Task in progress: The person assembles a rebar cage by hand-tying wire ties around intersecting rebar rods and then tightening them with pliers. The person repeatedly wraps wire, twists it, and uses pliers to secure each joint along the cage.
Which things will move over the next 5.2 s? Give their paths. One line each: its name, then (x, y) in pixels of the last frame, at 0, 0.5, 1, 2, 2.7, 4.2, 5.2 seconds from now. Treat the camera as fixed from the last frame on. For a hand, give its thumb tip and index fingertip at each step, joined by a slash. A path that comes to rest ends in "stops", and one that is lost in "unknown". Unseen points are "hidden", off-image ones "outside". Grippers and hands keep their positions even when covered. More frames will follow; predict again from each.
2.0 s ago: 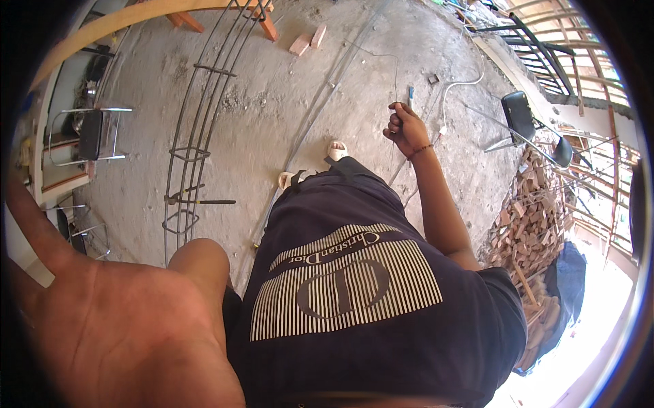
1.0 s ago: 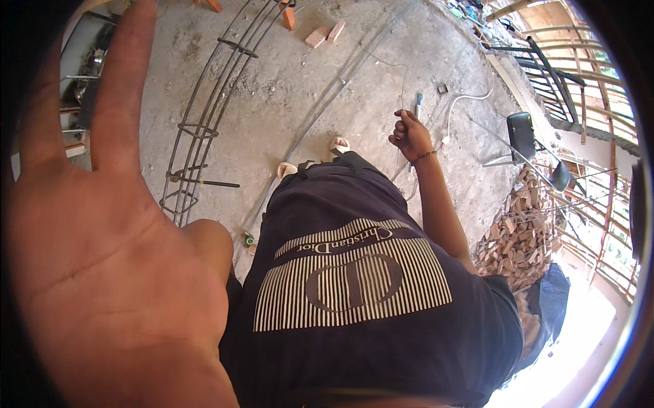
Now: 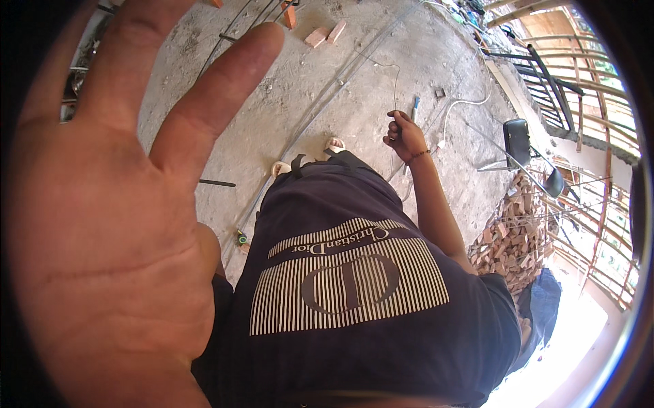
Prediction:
thin tie wire: (396, 76) (395, 73) (392, 79) (377, 79) (376, 85) (421, 126) (396, 112)
right hand: (395, 113)/(386, 114) (395, 113)/(386, 114) (393, 117)/(384, 119) (383, 118)/(376, 121) (384, 119)/(376, 121) (458, 103)/(446, 106) (446, 86)/(420, 92)

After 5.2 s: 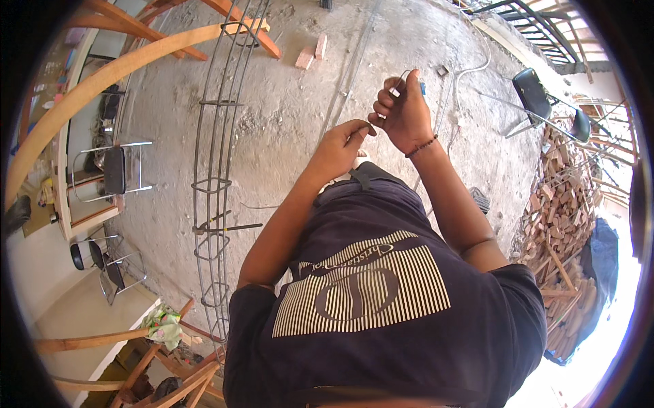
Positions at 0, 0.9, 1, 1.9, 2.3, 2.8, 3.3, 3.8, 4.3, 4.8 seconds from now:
thin tie wire: (376, 118) (321, 158) (323, 155) (354, 115) (372, 131) (375, 133) (373, 138) (359, 154) (337, 168) (323, 149)
left hand: (366, 133)/(372, 135) (311, 157)/(303, 151) (313, 152)/(305, 148) (345, 135)/(348, 125) (354, 160)/(351, 165) (361, 159)/(356, 169) (352, 166)/(348, 172) (344, 181)/(337, 180) (334, 169)/(326, 165) (318, 151)/(313, 146)
right hand: (415, 72)/(390, 89) (320, 173)/(341, 175) (320, 167)/(341, 171) (370, 101)/(360, 99) (398, 94)/(394, 88) (399, 95)/(396, 86) (396, 75)/(385, 100) (376, 91)/(374, 117) (332, 146)/(349, 164) (325, 157)/(340, 165)

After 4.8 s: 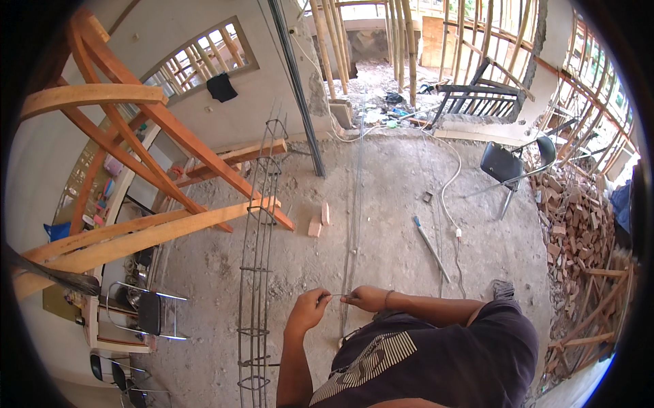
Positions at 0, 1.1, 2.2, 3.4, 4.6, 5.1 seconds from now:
thin tie wire: (336, 296) (317, 288) hidden hidden hidden hidden
square steel rebar stirrup: (255, 269) (255, 269) (252, 330) stops
left hand: (332, 297)/(328, 295) (294, 293)/(299, 290) (252, 330)/(254, 333) (249, 325)/(255, 333) (250, 334)/(244, 327) (248, 334)/(242, 327)
right hand: (339, 301)/(353, 306) (325, 290)/(345, 302) (259, 327)/(235, 296) (260, 328)/(238, 296) (260, 332)/(260, 309) (258, 332)/(258, 306)

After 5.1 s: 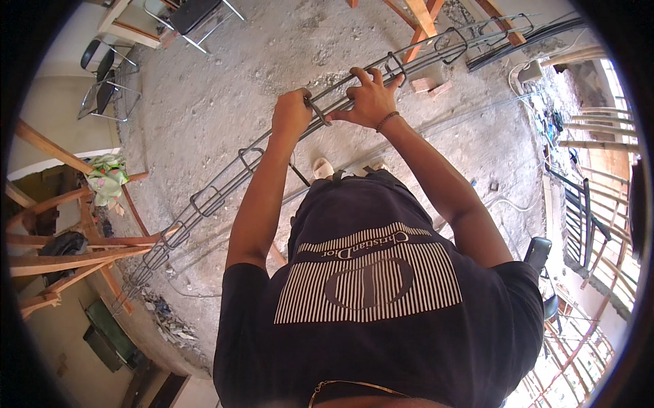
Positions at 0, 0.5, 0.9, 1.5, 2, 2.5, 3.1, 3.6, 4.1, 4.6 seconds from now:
thin tie wire: hidden hidden hidden hidden (356, 125) (369, 136) (346, 148) (334, 121) (326, 119) (327, 126)
dark long-handled pliers: (297, 172) (297, 172) (297, 172) (297, 172) (297, 172) (297, 172) (279, 152) (269, 153) stops
left hand: (307, 106)/(307, 95) (302, 108)/(290, 101) (321, 118)/(316, 123) (313, 121)/(312, 128) (347, 103)/(353, 103) (288, 155)/(267, 138) (280, 150)/(269, 135) (320, 109)/(318, 103) (322, 109)/(319, 106) (324, 128)/(322, 124)
right hand: (328, 120)/(352, 95) (329, 119)/(354, 95) (328, 119)/(355, 97) (325, 119)/(353, 94) (354, 143)/(349, 135) (378, 140)/(369, 146) (342, 126)/(333, 134) (336, 123)/(328, 126) (321, 127)/(329, 122) (325, 126)/(327, 126)

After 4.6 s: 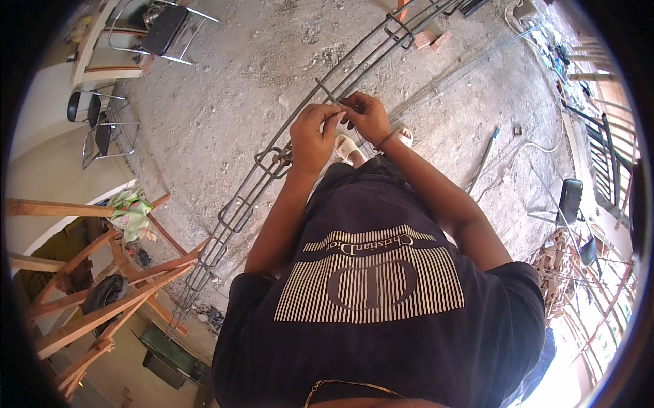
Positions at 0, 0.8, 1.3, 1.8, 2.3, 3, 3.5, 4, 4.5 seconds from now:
square steel rebar stirrup: (328, 92) (328, 92) (328, 92) (317, 102) (324, 97) stops
left hand: (340, 112)/(338, 108) (344, 127)/(341, 123) (335, 140)/(340, 135) (341, 114)/(325, 107) (340, 112)/(331, 108) (337, 112)/(330, 106) (338, 108)/(329, 104) (337, 110)/(330, 102) (329, 109)/(330, 99)

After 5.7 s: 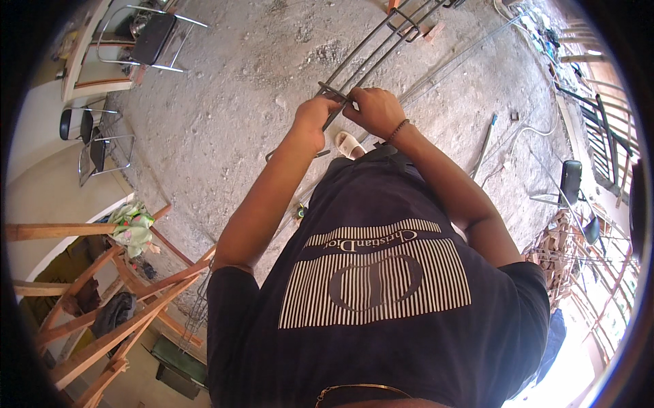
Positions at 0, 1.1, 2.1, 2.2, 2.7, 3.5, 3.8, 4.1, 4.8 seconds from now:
thin tie wire: (345, 100) (346, 102) (366, 115) (368, 114) (357, 109) (365, 114) stops
left hand: (337, 106)/(341, 98) (339, 103)/(334, 100) (350, 105)/(338, 108) (351, 104)/(338, 108) (356, 102)/(345, 100) (353, 98)/(340, 98) (353, 98)/(339, 96) (353, 97)/(343, 98) (352, 105)/(345, 100)
right hand: (344, 110)/(357, 105) (345, 111)/(354, 105) (370, 121)/(375, 123) (371, 124)/(378, 125) (369, 124)/(365, 120) (373, 103)/(390, 92) (365, 93)/(360, 34) unknown

